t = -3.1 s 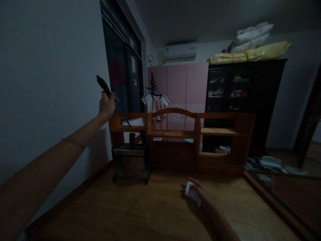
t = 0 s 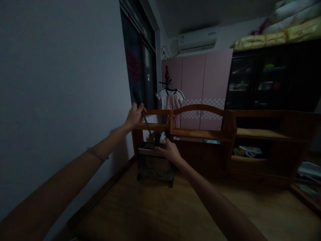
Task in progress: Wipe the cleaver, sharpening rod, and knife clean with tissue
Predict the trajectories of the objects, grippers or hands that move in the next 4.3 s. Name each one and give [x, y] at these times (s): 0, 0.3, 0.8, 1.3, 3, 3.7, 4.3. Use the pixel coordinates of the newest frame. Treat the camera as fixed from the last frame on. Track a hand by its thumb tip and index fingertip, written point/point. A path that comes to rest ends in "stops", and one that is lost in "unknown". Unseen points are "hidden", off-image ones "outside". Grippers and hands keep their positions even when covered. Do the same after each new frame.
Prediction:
black-handled knife: [143, 116] [142, 115] [149, 121] [156, 133] [155, 140] [213, 133] [289, 152]
knife holder rack: [156, 165] [156, 165] [156, 165] [156, 165] [156, 166] [211, 166] [282, 186]
left hand: [145, 104]/[144, 106] [142, 104]/[142, 105] [150, 110]/[151, 111] [160, 130]/[160, 133] [143, 153]/[147, 154] unknown
right hand: [157, 148]/[163, 142] [157, 147]/[159, 145] [158, 147]/[160, 146] [158, 147]/[161, 148] [167, 166]/[171, 150] [238, 169]/[230, 145] outside/[310, 167]

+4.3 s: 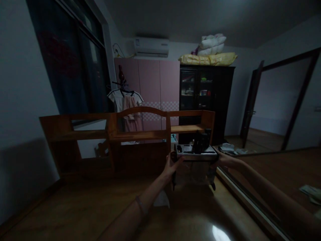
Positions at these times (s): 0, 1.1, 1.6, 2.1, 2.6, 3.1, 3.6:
white tissue: [161, 199] [161, 199] [164, 203] [166, 207] [192, 239] [201, 236] [198, 228]
left hand: [182, 159]/[177, 153] [163, 198]/[166, 195] unknown
right hand: [215, 165]/[207, 149] [217, 211]/[217, 196] outside/[185, 231] [186, 232]/[183, 220] [201, 240]/[197, 232] [216, 240]/[213, 229] [213, 230]/[214, 233]

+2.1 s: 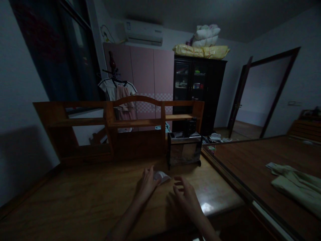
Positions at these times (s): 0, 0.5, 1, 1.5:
white tissue: [161, 177] [180, 191] [188, 190] [186, 188]
left hand: [159, 179]/[157, 169] [182, 194]/[182, 186] [187, 198]/[185, 179] [180, 195]/[183, 186]
right hand: [176, 186]/[174, 180] [186, 188]/[184, 185] [197, 189]/[196, 184] [196, 187]/[197, 190]

